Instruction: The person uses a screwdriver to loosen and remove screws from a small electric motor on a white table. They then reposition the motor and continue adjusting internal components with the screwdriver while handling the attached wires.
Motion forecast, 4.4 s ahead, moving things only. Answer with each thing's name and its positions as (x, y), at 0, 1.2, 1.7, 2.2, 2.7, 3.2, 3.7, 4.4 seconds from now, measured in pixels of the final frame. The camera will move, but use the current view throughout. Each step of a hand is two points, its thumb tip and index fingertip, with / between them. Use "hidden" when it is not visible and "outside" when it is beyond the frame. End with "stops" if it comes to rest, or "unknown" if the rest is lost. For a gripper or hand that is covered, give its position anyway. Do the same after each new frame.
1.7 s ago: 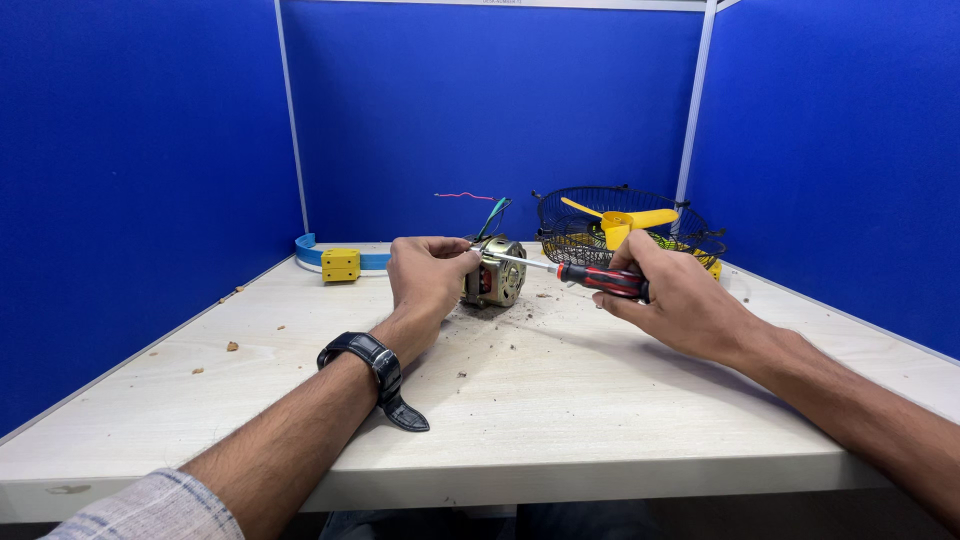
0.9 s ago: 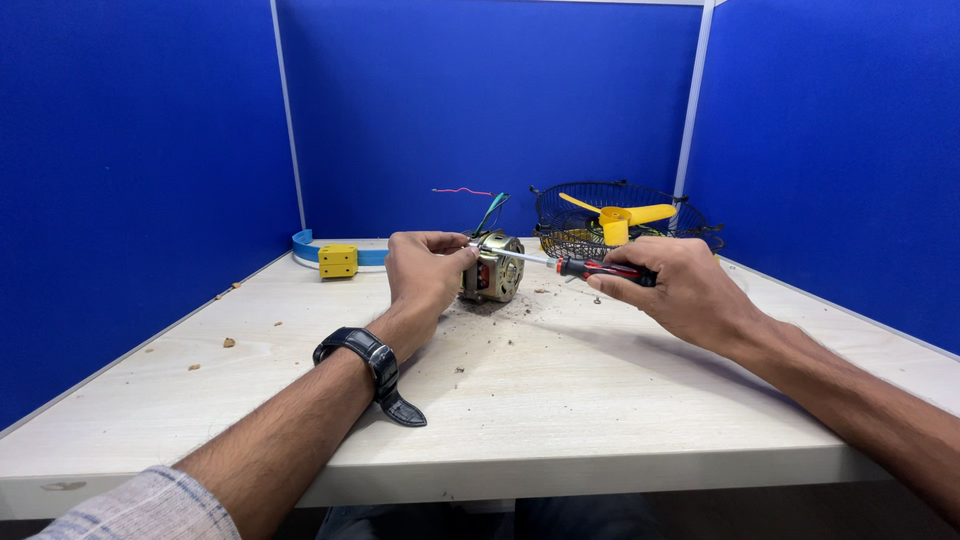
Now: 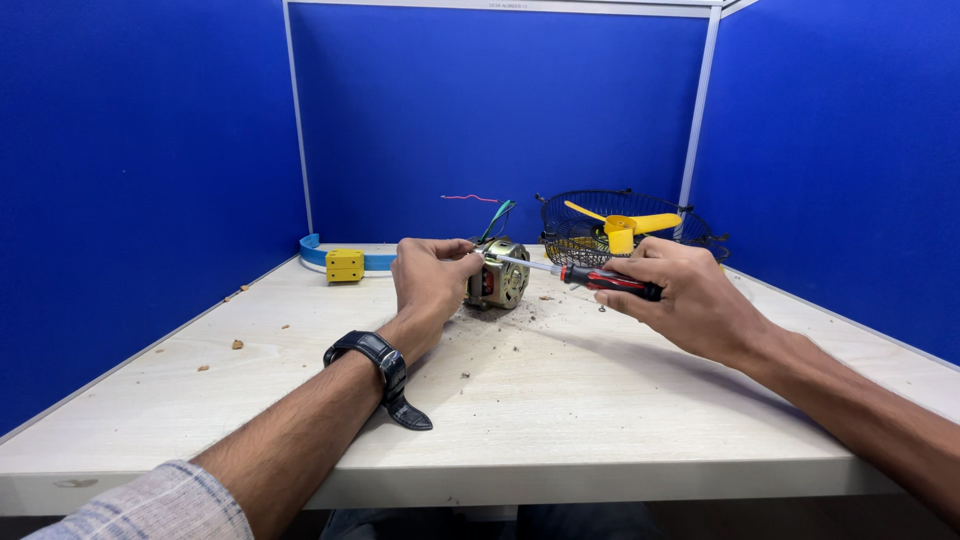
red and black screwdriver: (583, 276) (583, 285) (587, 275) (579, 273) (564, 277) (579, 265) (559, 244) (544, 260)
left hand: (475, 261)/(471, 254) (478, 262)/(470, 248) (464, 261)/(469, 252) (473, 259)/(475, 254) (470, 257)/(476, 257) (460, 269)/(462, 247) (467, 230)/(468, 241) (468, 278)/(459, 236)
right hand: (603, 305)/(605, 270) (594, 306)/(611, 295) (603, 298)/(605, 278) (595, 296)/(595, 267) (571, 292)/(574, 272) (597, 272)/(605, 284) (539, 225)/(546, 250) (514, 251)/(528, 269)

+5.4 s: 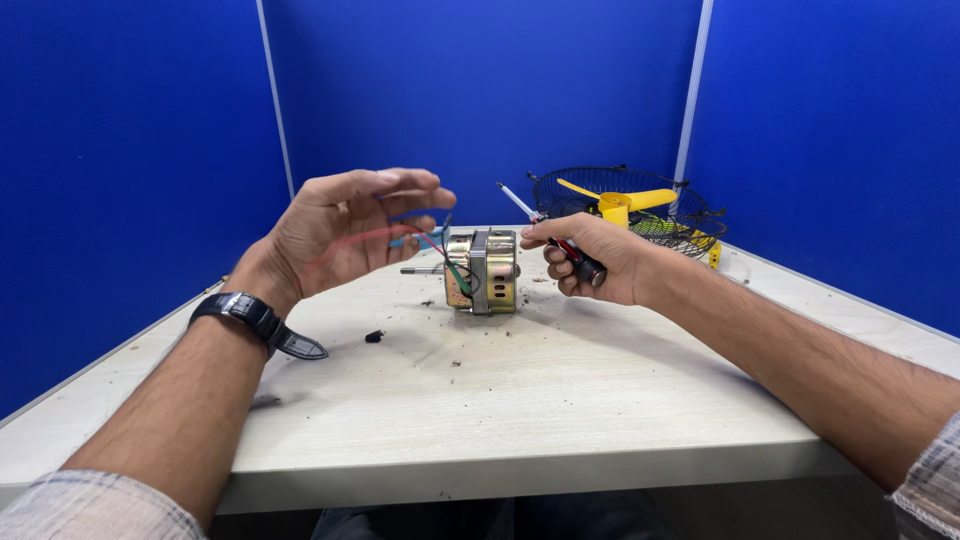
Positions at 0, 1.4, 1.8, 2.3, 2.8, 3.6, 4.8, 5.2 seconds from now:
red and black screwdriver: (555, 240) (551, 252) (552, 253) (549, 253) (558, 245) (561, 284) (555, 291) (555, 291)
left hand: (389, 180)/(428, 183) (417, 333)/(417, 318) (413, 314)/(416, 298) (423, 265)/(419, 268) (474, 237)/(453, 238) (464, 283)/(449, 241) (465, 283)/(453, 265) (466, 283)/(453, 263)
right hand: (529, 233)/(529, 246) (531, 242)/(539, 258) (535, 245)/(539, 259) (527, 247)/(537, 258) (536, 241)/(543, 253) (550, 301)/(557, 289) (617, 260)/(587, 256) (601, 270)/(569, 262)

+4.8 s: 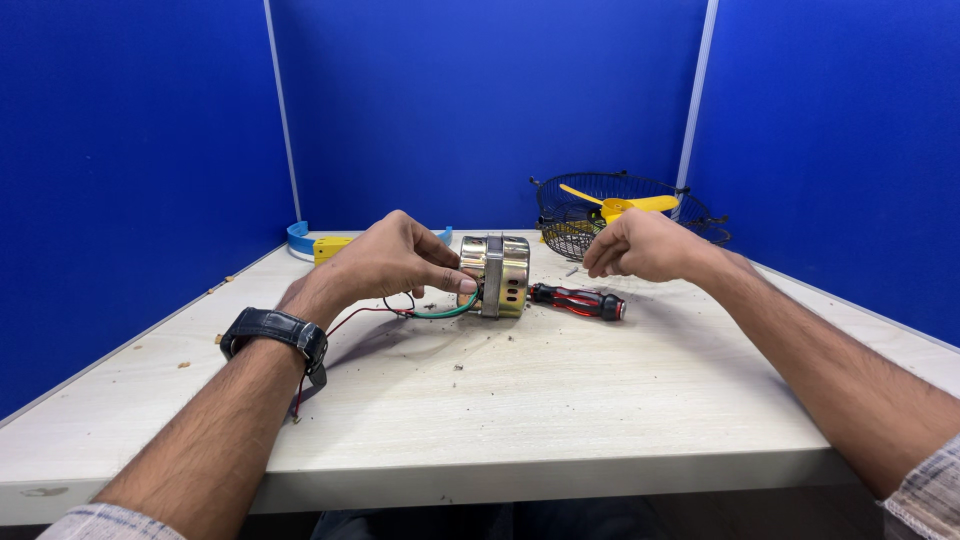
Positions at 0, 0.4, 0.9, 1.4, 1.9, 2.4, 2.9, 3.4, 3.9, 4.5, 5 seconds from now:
small metal electric motor with wires: (494, 276) (494, 275) (493, 275) (496, 279) (495, 276) (497, 274) (498, 275) (497, 277) (499, 277) (470, 271) (445, 266)
long metal screw: (573, 272) (572, 272) (564, 262) (553, 250) (514, 253) (513, 256) (515, 257) hidden hidden hidden (477, 248)
left hand: (467, 288)/(454, 269) (468, 288)/(455, 268) (465, 290)/(452, 268) (476, 264)/(454, 237) (482, 282)/(472, 241) (484, 279)/(472, 244) (486, 277)/(476, 243) (472, 247)/(459, 237) (466, 252)/(461, 238) (453, 275)/(440, 234) (420, 261)/(409, 239)
right hand: (618, 266)/(588, 262) (602, 276)/(570, 267) (580, 279)/(568, 282) (555, 229)/(552, 217) (526, 252)/(523, 241) (520, 260)/(520, 243) (521, 258)/(516, 240) (622, 181)/(612, 182) (571, 258)/(564, 252) (609, 242)/(568, 210) (550, 295)/(555, 286)

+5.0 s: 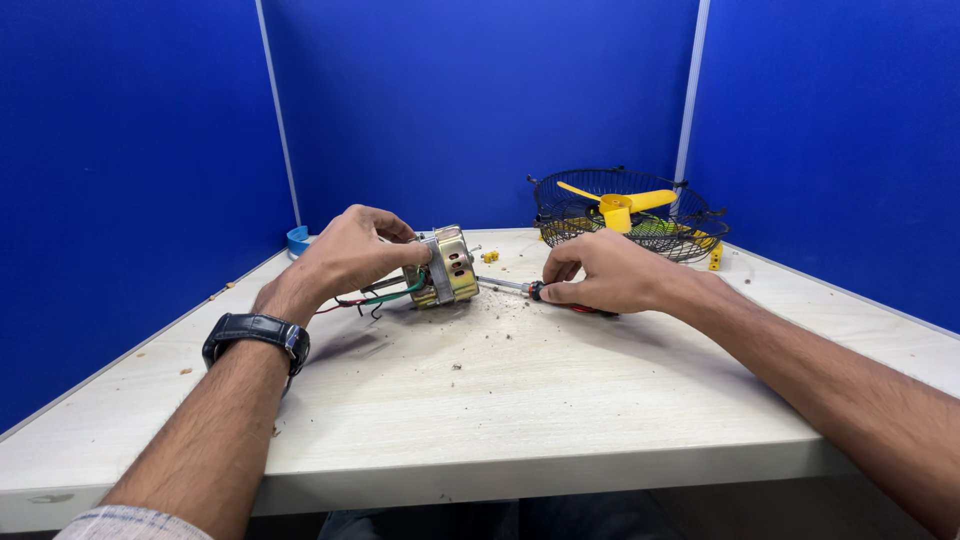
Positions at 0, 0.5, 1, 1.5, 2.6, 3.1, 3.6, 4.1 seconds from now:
small metal electric motor with wires: (441, 267) (467, 274) (472, 277) (475, 274) (457, 280) (456, 277) (464, 276) (468, 278)
long metal screw: (473, 249) hidden hidden hidden hidden hidden hidden (494, 265)
left hand: (416, 262)/(405, 241) (458, 273)/(439, 236) (466, 274)/(445, 240) (477, 270)/(451, 241) (460, 251)/(452, 229) (431, 223)/(426, 216) (440, 257)/(429, 249) (452, 266)/(439, 262)
right hand: (545, 294)/(551, 285) (746, 219)/(746, 228) (766, 253)/(755, 240) (750, 259)/(730, 254) (471, 216)/(475, 208) (480, 196)/(477, 200) (507, 252)/(511, 245) (504, 273)/(505, 246)

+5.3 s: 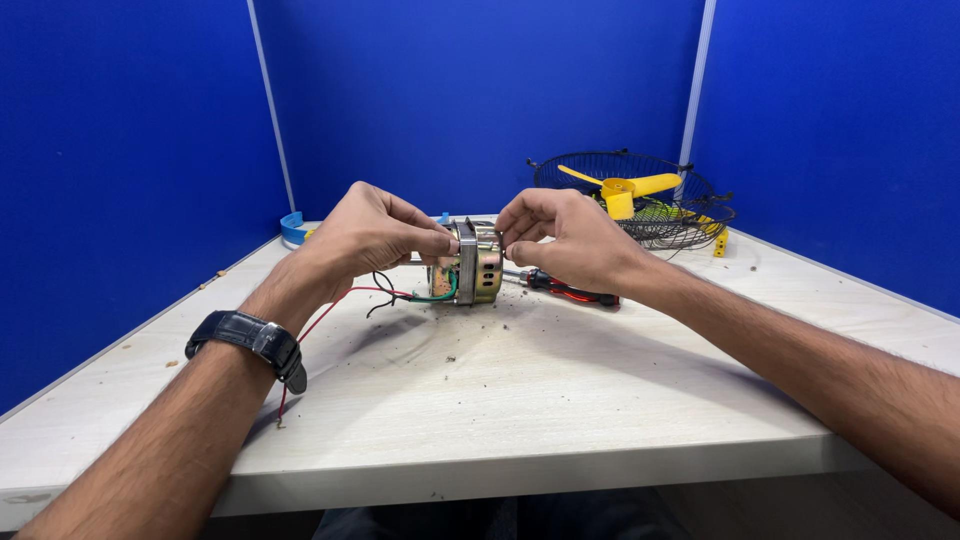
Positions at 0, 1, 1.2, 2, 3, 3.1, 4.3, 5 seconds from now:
red and black screwdriver: (550, 282) (550, 282) (550, 282) (550, 282) (571, 263) (583, 252) (600, 245) (598, 252)
right hand: (514, 249)/(504, 231) (518, 249)/(507, 232) (514, 249)/(504, 232) (569, 249)/(582, 245) (583, 266)/(583, 263) (594, 253)/(595, 253) (591, 253)/(613, 261) (601, 281)/(610, 259)

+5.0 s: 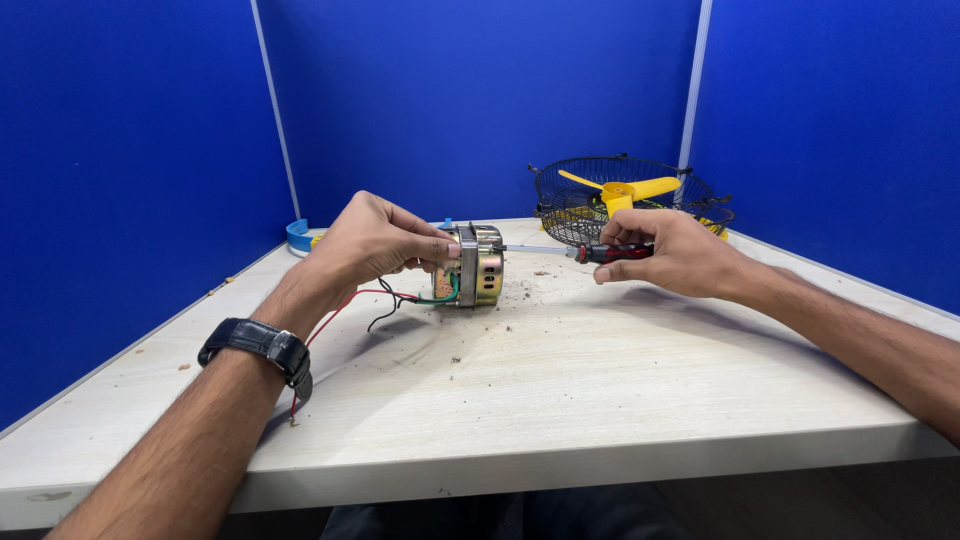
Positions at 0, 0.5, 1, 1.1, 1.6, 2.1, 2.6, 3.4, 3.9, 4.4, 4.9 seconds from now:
right hand: (600, 283)/(609, 261) (601, 283)/(607, 260) (608, 277)/(616, 250) (609, 266)/(608, 252) (607, 256)/(604, 249) (606, 261)/(609, 254) (598, 274)/(602, 240) (609, 258)/(602, 259) (604, 268)/(604, 249) (606, 281)/(615, 255) (608, 282)/(611, 257)

